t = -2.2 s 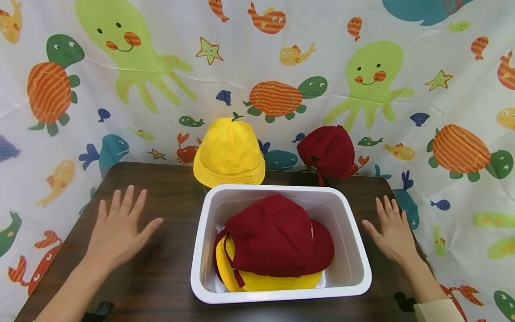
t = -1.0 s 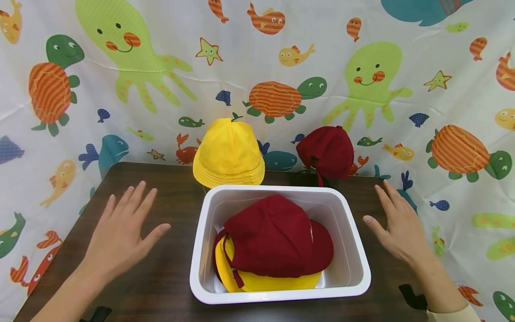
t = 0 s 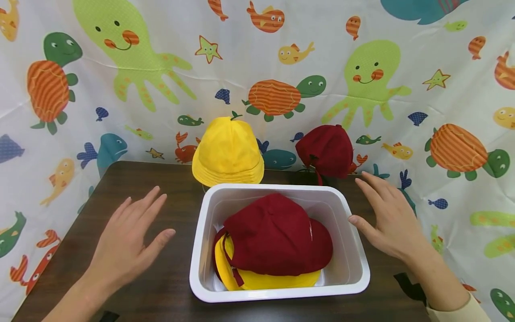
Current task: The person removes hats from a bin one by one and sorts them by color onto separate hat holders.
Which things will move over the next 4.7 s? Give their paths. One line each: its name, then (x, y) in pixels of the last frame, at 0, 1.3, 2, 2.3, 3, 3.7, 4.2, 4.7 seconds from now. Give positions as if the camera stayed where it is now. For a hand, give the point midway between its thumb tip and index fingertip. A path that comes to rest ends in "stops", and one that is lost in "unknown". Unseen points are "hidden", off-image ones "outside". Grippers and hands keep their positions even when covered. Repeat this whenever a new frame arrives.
left hand: (159, 212) (188, 230) stops
right hand: (334, 196) (295, 205) (280, 208) (274, 208) (256, 211) (253, 218) stops

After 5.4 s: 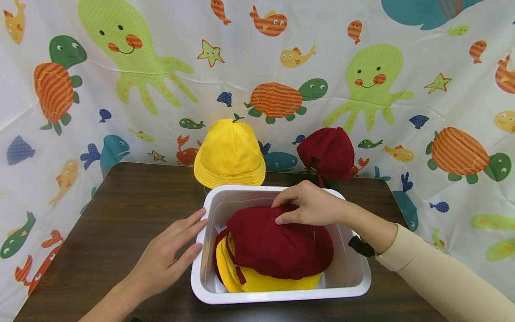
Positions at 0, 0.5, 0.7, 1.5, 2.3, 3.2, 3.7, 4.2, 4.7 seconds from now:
dark red baseball cap: (279, 241) (282, 240) (282, 238) (282, 227) (293, 204) (314, 166) (330, 147) (345, 138) (352, 133)
right hand: (258, 217) (264, 212) (267, 209) (278, 196) (299, 176) (331, 136) (343, 116) (358, 108) (362, 102)

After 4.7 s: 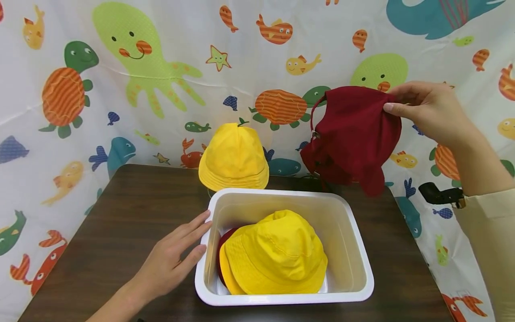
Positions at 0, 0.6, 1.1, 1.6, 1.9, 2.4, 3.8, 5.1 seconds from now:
dark red baseball cap: (356, 136) (348, 136) (345, 139) (338, 148) (336, 154) (333, 157) (332, 164) (332, 163)
right hand: (365, 107) (357, 109) (350, 116) (340, 125) (336, 131) (331, 133) (325, 137) (336, 133)

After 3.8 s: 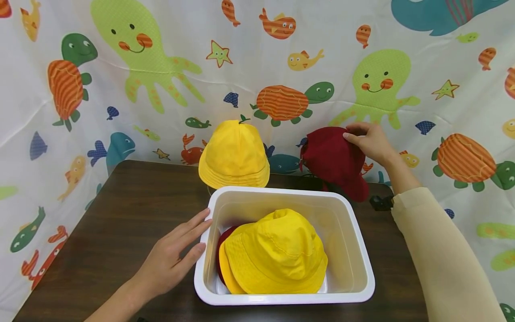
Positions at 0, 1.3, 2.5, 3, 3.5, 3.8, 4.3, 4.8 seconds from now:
right hand: (326, 132) (338, 128) (320, 157) (306, 177) (294, 199) (287, 210) (279, 219) (274, 224)

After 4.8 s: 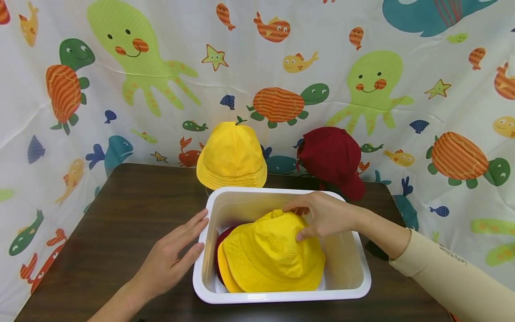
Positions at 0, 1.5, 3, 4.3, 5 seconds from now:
yellow bucket hat: (274, 252) (280, 249) (285, 231) (285, 197) (284, 181)
right hand: (271, 224) (277, 220) (288, 198) (291, 157) (280, 128)

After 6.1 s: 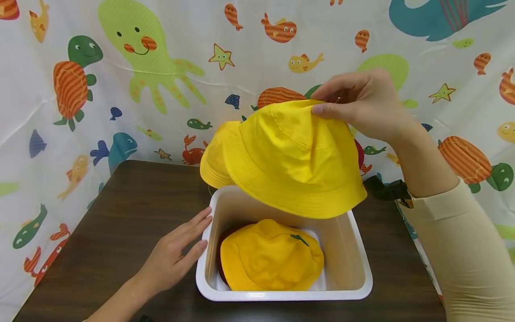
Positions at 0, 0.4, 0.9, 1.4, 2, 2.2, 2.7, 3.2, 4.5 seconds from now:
yellow bucket hat: (294, 159) (290, 155) (281, 138) (271, 129) (253, 125) (251, 130) (245, 141) (236, 149) (234, 150)
right hand: (295, 107) (288, 106) (279, 93) (269, 85) (250, 85) (246, 90) (239, 104) (232, 115) (239, 116)

